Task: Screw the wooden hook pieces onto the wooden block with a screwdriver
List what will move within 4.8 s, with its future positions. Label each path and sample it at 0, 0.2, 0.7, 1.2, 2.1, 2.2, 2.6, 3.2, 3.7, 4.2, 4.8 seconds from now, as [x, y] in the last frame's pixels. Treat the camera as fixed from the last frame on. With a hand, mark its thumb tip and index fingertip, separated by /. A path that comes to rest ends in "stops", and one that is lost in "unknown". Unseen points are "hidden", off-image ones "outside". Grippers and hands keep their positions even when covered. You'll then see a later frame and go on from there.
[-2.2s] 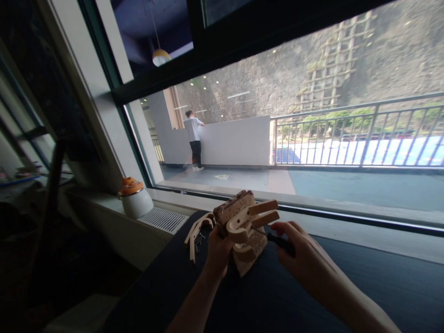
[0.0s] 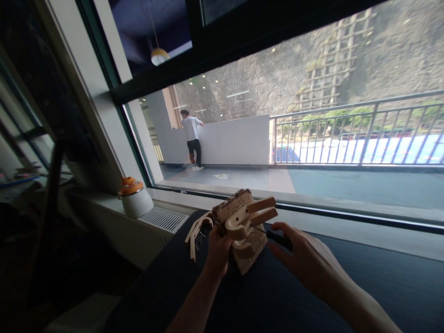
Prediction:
right hand: [273, 239]/[272, 235] [275, 238]/[271, 234] [282, 240]/[278, 232] [281, 240]/[276, 235] [278, 236]/[274, 232] [276, 234]/[277, 237] [279, 237]/[275, 232] [279, 236]/[274, 234] [281, 240]/[276, 234] [283, 239]/[279, 233] [278, 242]/[273, 234]

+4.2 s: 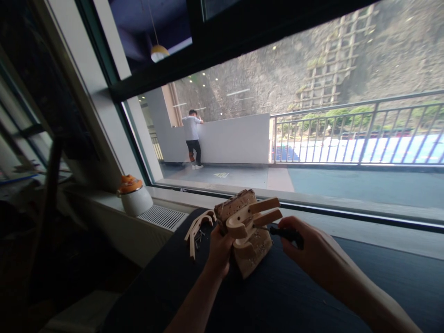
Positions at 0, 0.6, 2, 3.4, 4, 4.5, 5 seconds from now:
right hand: [282, 237]/[279, 231] [277, 240]/[273, 232] [275, 234]/[276, 243] [281, 231]/[276, 222] [283, 235]/[270, 226] [284, 236]/[271, 228] [282, 235]/[276, 231]

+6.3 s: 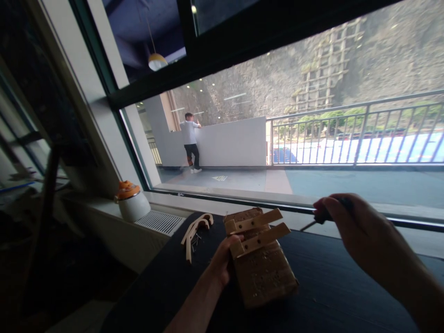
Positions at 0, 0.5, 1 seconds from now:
black-handled screwdriver: [323, 216] [296, 228] [298, 229]
left hand: [244, 237]/[250, 237] [238, 234]/[239, 229] [241, 236]/[243, 231]
right hand: [325, 201]/[322, 206] [277, 226]/[278, 233] [281, 227]/[284, 236]

